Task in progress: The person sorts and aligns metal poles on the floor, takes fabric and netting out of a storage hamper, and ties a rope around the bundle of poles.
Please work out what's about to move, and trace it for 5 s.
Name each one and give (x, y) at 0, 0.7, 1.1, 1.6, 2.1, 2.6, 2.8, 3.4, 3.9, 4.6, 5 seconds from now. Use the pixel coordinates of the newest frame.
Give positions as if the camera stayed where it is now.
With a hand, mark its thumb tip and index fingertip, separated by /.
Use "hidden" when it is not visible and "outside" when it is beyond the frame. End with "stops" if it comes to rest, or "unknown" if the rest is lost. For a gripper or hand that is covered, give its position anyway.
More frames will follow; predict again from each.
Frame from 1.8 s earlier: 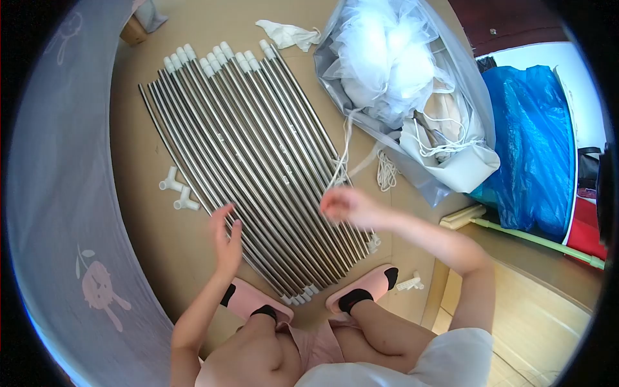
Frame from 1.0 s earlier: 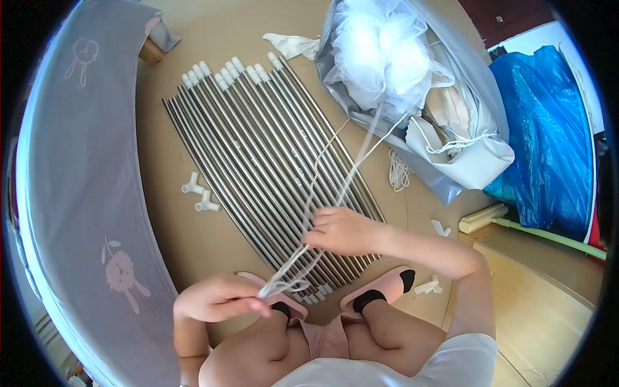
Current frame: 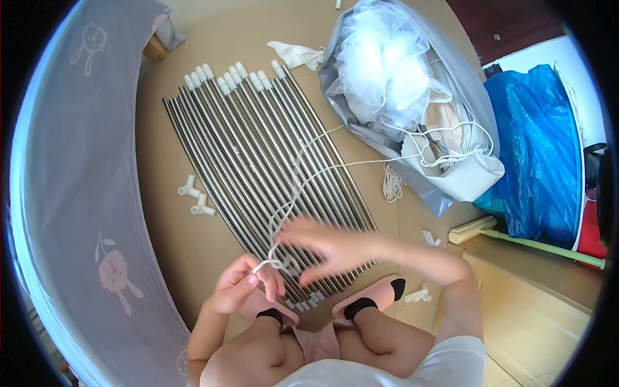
long white rope: (290, 208) (282, 207) (290, 242) (280, 220) (298, 184) (488, 139) (422, 147) (357, 159) (343, 162) (343, 162) (323, 165)
white three-way plastic connector: (189, 188) (189, 188) (189, 188) (189, 188) (189, 188) (187, 186) (177, 177) stops
white three-way plastic connector: (201, 207) (201, 207) (201, 207) (201, 207) (201, 207) (201, 203) (186, 202) stops
left hand: (250, 275)/(259, 275) (129, 242)/(132, 245) (103, 281)/(107, 291) (246, 293)/(252, 292) (191, 230)/(196, 233) (206, 203)/(191, 188) (186, 196)/(175, 184) (220, 212)/(211, 207) (239, 203)/(234, 198) (263, 201)/(250, 191) (263, 207)/(244, 191)
right hand: (305, 272)/(291, 242) (444, 154)/(441, 150) (495, 152)/(496, 156) (366, 197)/(352, 172) (382, 157)/(376, 156) (550, 132)/(546, 117) (468, 123)/(462, 114) (360, 158)/(356, 160) (344, 164)/(343, 167) (322, 165)/(323, 167) (326, 167)/(327, 170)

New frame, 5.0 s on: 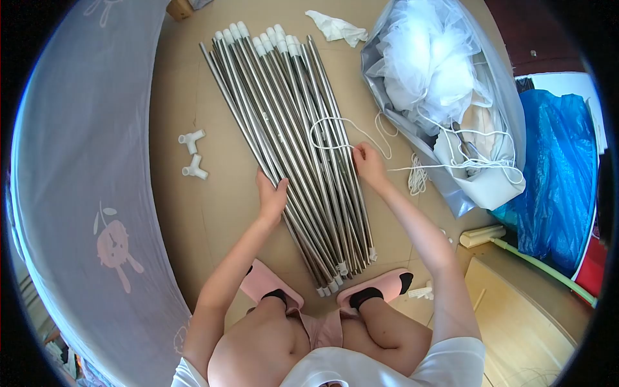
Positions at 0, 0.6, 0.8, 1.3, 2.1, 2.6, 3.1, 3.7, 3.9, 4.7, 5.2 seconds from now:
long white rope: (352, 146) (411, 121) (492, 104) (376, 253) (356, 295) (344, 288) (338, 298) stops
left hand: (284, 181)/(265, 162) (268, 188)/(250, 173) (268, 187)/(248, 174) (371, 276)/(387, 242) (252, 340)/(247, 346) (250, 306)/(245, 305) (283, 279)/(272, 266) (312, 245)/(306, 240) (313, 245)/(309, 237) (315, 230)/(315, 217) (286, 199)/(299, 194)
right hand: (356, 149)/(356, 152) (424, 127)/(419, 126) (526, 123)/(519, 108) (371, 267)/(365, 263) (406, 259)/(416, 254) (404, 229)/(412, 224) (392, 222)/(396, 209) (350, 227)/(358, 217) (347, 230)/(351, 221) (333, 224)/(329, 214) (320, 203)/(316, 198)

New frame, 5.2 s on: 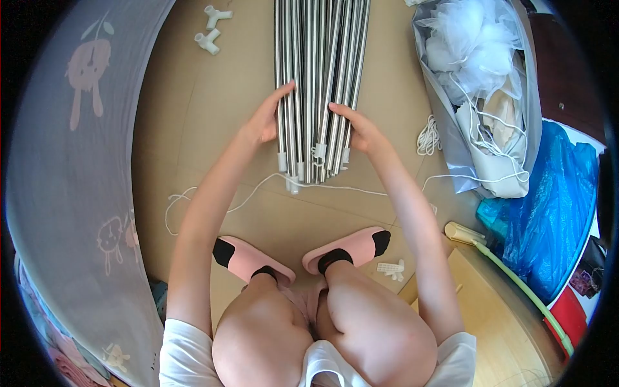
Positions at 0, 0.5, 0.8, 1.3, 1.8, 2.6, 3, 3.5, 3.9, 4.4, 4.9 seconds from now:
long white rope: (327, 187) (327, 187) (327, 187) (327, 187) (327, 187) (327, 187) (327, 187) (327, 187) (327, 187) (327, 187) (337, 254)
bundle of metal poles: (319, 63) (323, 71) (326, 73) (324, 74) stops
left hand: (295, 89)/(309, 94) (276, 96)/(320, 98) (290, 102)/(324, 107) (299, 109)/(324, 118) (295, 109)/(318, 117) (290, 109)/(315, 115) (289, 110)/(315, 116) (290, 108)/(317, 111) (285, 109)/(312, 112) (285, 106)/(330, 111) (284, 105)/(335, 106)
right hand: (330, 107)/(324, 108) (337, 110)/(333, 112) (343, 110)/(348, 100) (364, 153)/(354, 147) (328, 177)/(326, 169) (339, 160)/(331, 162) (345, 171)/(334, 169) (334, 177)/(335, 170) (346, 146)/(348, 150) (344, 145)/(337, 147) (315, 280)/(316, 280)

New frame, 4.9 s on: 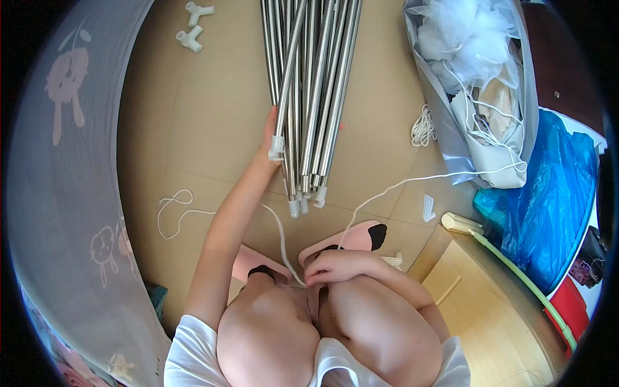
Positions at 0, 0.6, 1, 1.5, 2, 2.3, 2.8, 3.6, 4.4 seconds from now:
long white rope: (334, 257) (359, 120) (360, 109) (368, 118) (361, 87) (364, 85) (377, 81) (378, 70) (378, 70)
bundle of metal poles: (309, 68) (311, 70) (314, 72) (312, 71) (309, 68) (308, 68) (308, 68) (308, 66) (306, 53)
left hand: (271, 100)/(325, 98) (280, 115)/(311, 122) (299, 153)/(314, 159) (307, 162)/(301, 152) (277, 146)/(270, 142) (252, 151)/(248, 145) (228, 76)/(227, 75) (285, 226)/(304, 194) (285, 208)/(300, 176)
right hand: (312, 279)/(313, 279) (351, 81)/(343, 88) (359, 71)/(355, 77) (358, 82)/(359, 86) (359, 87)/(361, 87) (362, 91)/(367, 85) (387, 79)/(384, 76) (341, 217)/(326, 187) (317, 186)/(312, 146)

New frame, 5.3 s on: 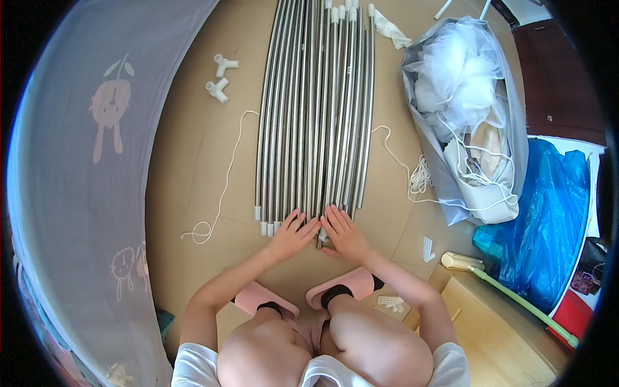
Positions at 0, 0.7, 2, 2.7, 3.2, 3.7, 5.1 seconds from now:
long white rope: (378, 128) (378, 128) (385, 130) (371, 157) (382, 170) stops
bundle of metal poles: (315, 109) (316, 110) (324, 108) (322, 108) (320, 106) (323, 84) (320, 106)
left hand: (309, 240)/(317, 223) (247, 154)/(242, 135) (269, 115)/(268, 122) (277, 116)/(267, 102) (273, 121)/(265, 107) (280, 120)/(266, 99) (319, 147)/(320, 121)
right hand: (326, 249)/(323, 217) (371, 168)/(382, 145) (374, 129)/(377, 131) (369, 157)/(377, 154) (345, 167)/(356, 165) (352, 64)/(361, 57) (337, 119)/(343, 102)

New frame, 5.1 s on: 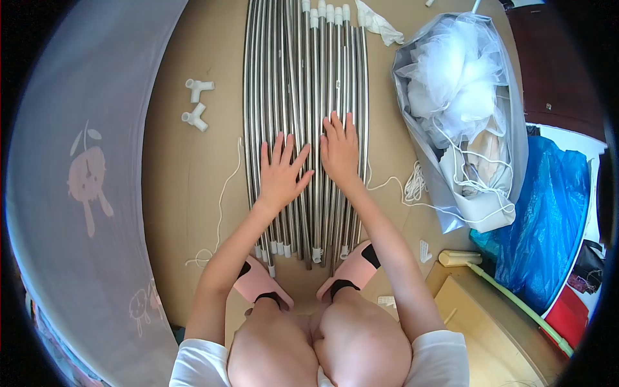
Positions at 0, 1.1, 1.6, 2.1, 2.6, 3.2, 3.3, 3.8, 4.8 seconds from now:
long white rope: (373, 188) (373, 188) (373, 188) (373, 188) (373, 188) (377, 167) (378, 148) (329, 163) (317, 184)
bundle of metal poles: (306, 126) (302, 133) (303, 139) (303, 141) (303, 138) (303, 135) (304, 136) (306, 140) (311, 133)
left hand: (308, 171)/(306, 144) (280, 194)/(277, 170) (271, 214)/(259, 191) (275, 278)/(298, 254) (279, 259)/(280, 233) (191, 162)/(195, 170) (181, 150)/(186, 160) (337, 167)/(338, 164) (285, 114)/(279, 85)
right hand: (325, 138)/(330, 119) (338, 178)/(344, 156) (345, 195)/(357, 173) (330, 289)/(301, 270) (327, 265)/(306, 252) (395, 163)/(399, 165) (412, 144)/(411, 150) (322, 167)/(319, 156) (325, 187)/(315, 187)

